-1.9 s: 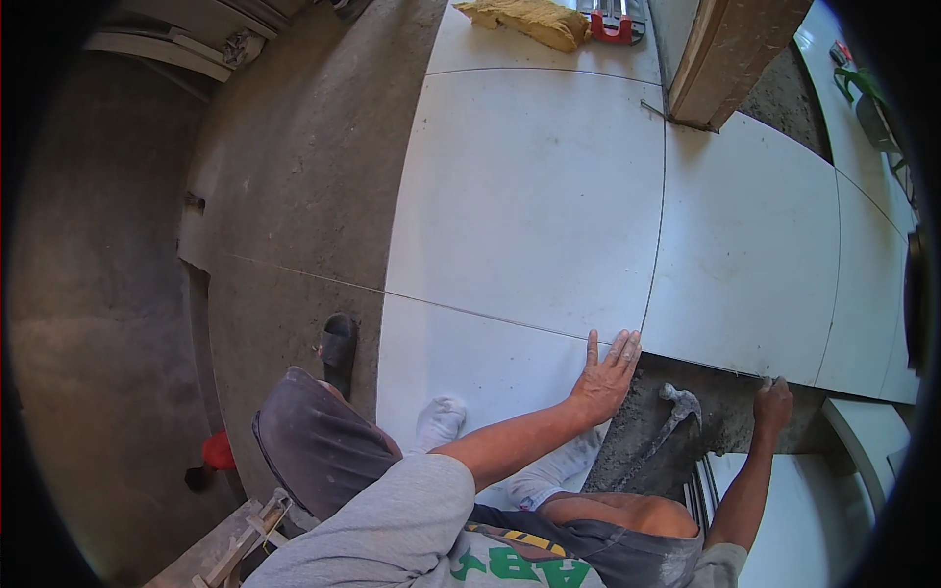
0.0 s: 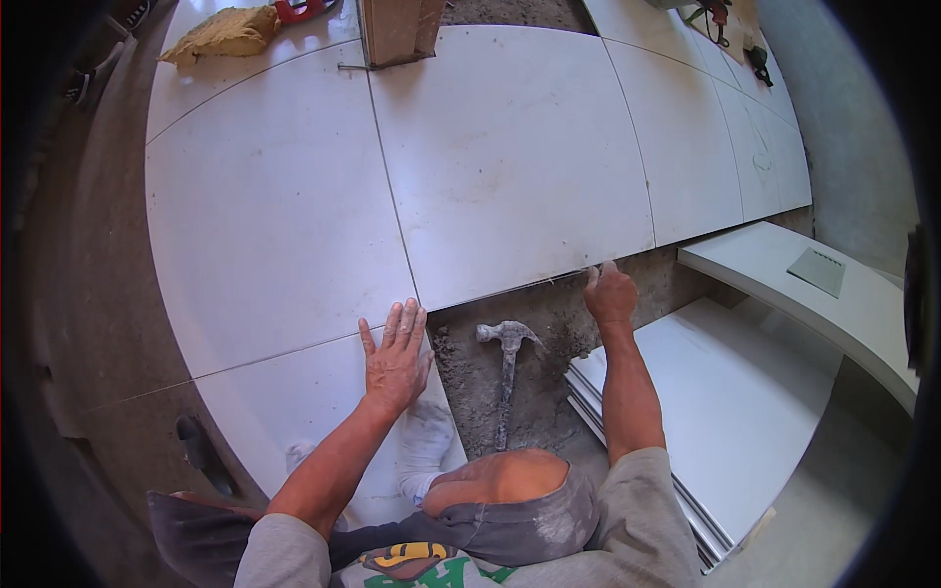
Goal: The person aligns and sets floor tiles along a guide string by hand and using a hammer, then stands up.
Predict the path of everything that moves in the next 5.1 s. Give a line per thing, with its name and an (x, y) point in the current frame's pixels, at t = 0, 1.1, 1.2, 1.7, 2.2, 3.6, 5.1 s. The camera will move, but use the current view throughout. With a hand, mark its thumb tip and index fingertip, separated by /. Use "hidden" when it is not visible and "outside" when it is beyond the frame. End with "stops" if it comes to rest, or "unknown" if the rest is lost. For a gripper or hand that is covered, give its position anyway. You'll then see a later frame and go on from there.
claw hammer: (509, 365) (509, 365) (509, 365) (509, 365) (509, 365) (506, 369) (636, 330)
metal nail: (600, 268) (579, 271) (575, 270) stops
thin guide string: (194, 379) (208, 382) (219, 386) (261, 381) hidden hidden hidden
right hand: (591, 269)/(604, 276) (586, 275)/(593, 277) (585, 277)/(589, 275) (583, 274)/(586, 275) (582, 279)/(586, 278) (498, 385)/(505, 388) (628, 336)/(600, 337)

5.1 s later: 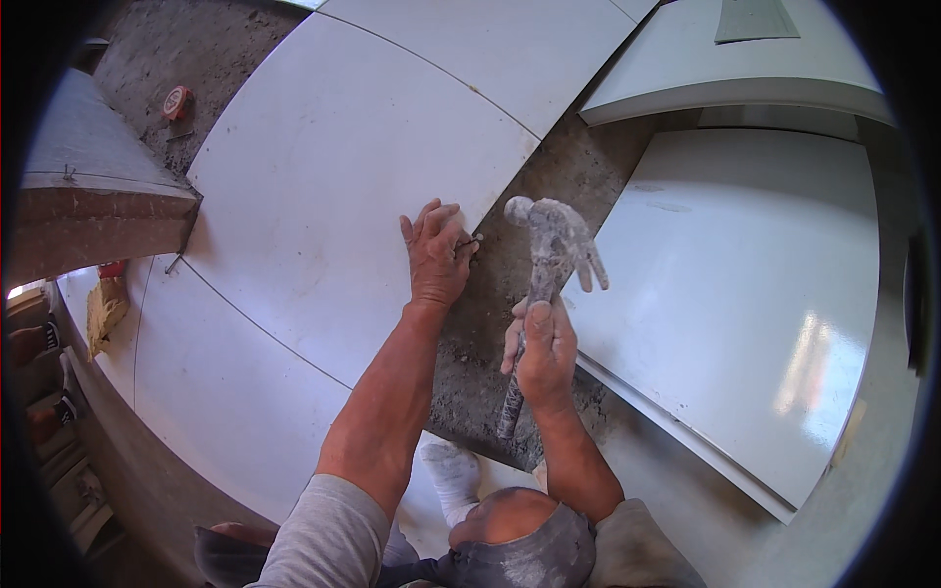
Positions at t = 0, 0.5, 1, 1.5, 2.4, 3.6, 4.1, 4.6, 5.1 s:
claw hammer: (541, 291) (538, 287) (555, 281) (545, 285) (520, 299) (483, 353) stops
left hand: (470, 248)/(466, 234) (470, 249)/(466, 230) (468, 249)/(465, 236) (469, 249)/(465, 243) (468, 248)/(465, 243) (381, 345)/(371, 329) (369, 399)/(359, 385) (383, 400)/(374, 387) (414, 412)/(407, 401)
right hand: (537, 304)/(516, 317) (540, 298)/(519, 311) (552, 296)/(527, 313) (547, 297)/(523, 310) (520, 305)/(506, 329) (463, 239)/(471, 244) (469, 237)/(477, 240) (495, 231)/(493, 231) (478, 251)/(474, 255)

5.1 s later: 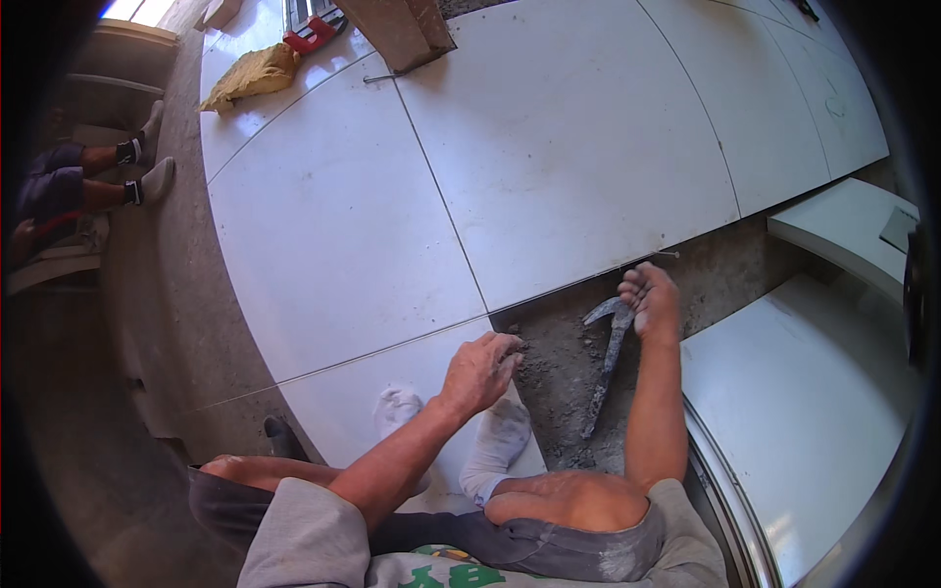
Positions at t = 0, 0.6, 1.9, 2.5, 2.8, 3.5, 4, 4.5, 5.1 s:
left hand: (518, 358)/(517, 345) (487, 349)/(483, 346) (494, 309)/(471, 320) (492, 303)/(466, 306) (493, 302)/(467, 301) (499, 306)/(472, 304) (490, 307)/(462, 308) (480, 306)/(457, 308) (484, 339)/(464, 343)
right hand: (651, 264)/(644, 265) (525, 297)/(520, 310) (535, 296)/(528, 305) (531, 307)/(527, 315) (522, 311)/(520, 317) (518, 316)/(512, 302) (509, 325)/(497, 300) (503, 312)/(500, 301) (503, 307)/(503, 295)

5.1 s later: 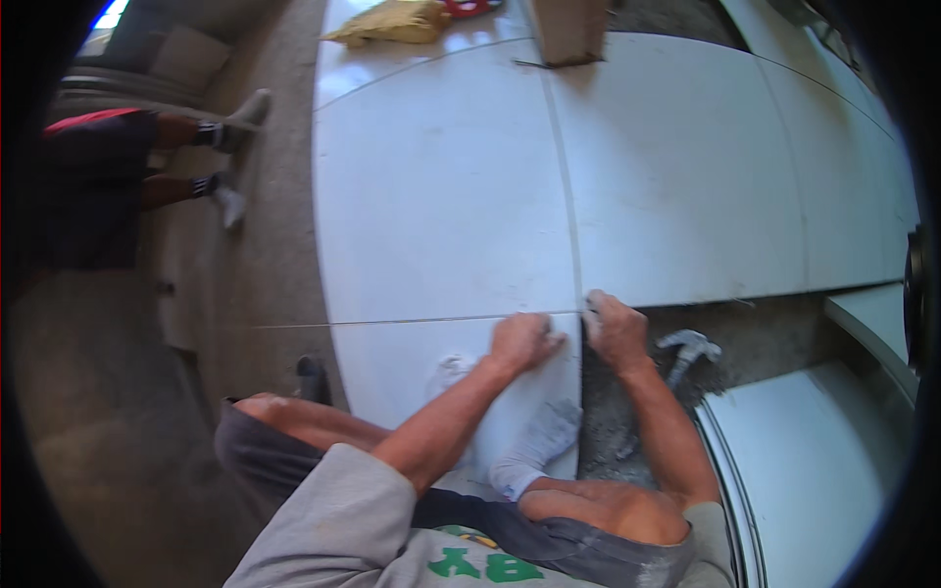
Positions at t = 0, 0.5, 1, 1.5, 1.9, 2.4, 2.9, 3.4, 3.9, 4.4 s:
left hand: (563, 338)/(541, 337) (554, 332)/(532, 332) (518, 332)/(502, 337) (549, 350)/(527, 355) (533, 354)/(518, 355) (556, 333)/(542, 335) (565, 349)/(544, 350) (547, 358)/(529, 368) (552, 361)/(534, 367) (542, 364)/(528, 366)

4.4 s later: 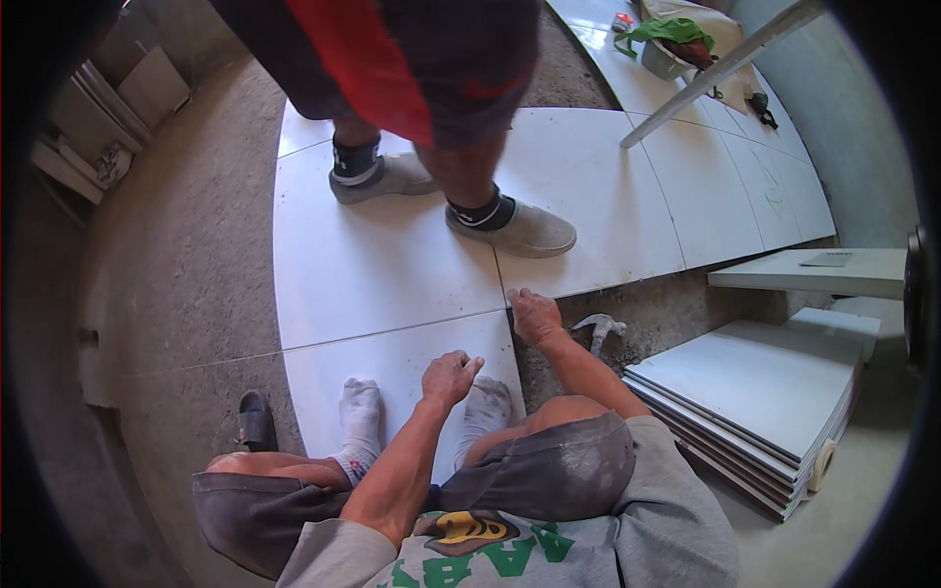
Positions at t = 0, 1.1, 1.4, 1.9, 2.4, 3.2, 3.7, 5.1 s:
left hand: (480, 362)/(467, 371) (481, 368)/(470, 373) (487, 370)/(476, 375) (484, 371)/(474, 377) (483, 371)/(472, 376) (478, 374)/(468, 379) (476, 375)/(463, 380) (494, 320)/(490, 306)

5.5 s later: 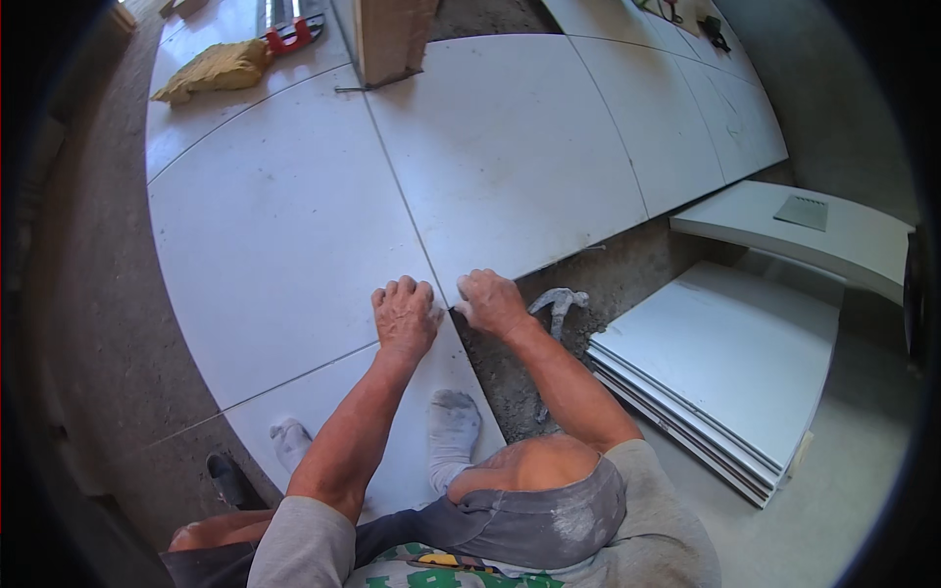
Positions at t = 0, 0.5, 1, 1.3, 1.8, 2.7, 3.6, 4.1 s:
left hand: (436, 313)/(428, 301) (432, 315)/(423, 303) (427, 314)/(420, 302) (429, 314)/(421, 301) (434, 315)/(425, 302) (431, 312)/(423, 303) (432, 311)/(423, 305) (433, 329)/(426, 324)
right hand: (460, 305)/(467, 295) (454, 337)/(462, 332) (456, 311)/(457, 318) (455, 303)/(455, 313) (453, 309)/(453, 318) (449, 309)/(449, 320) (464, 304)/(462, 313) (476, 300)/(475, 305)

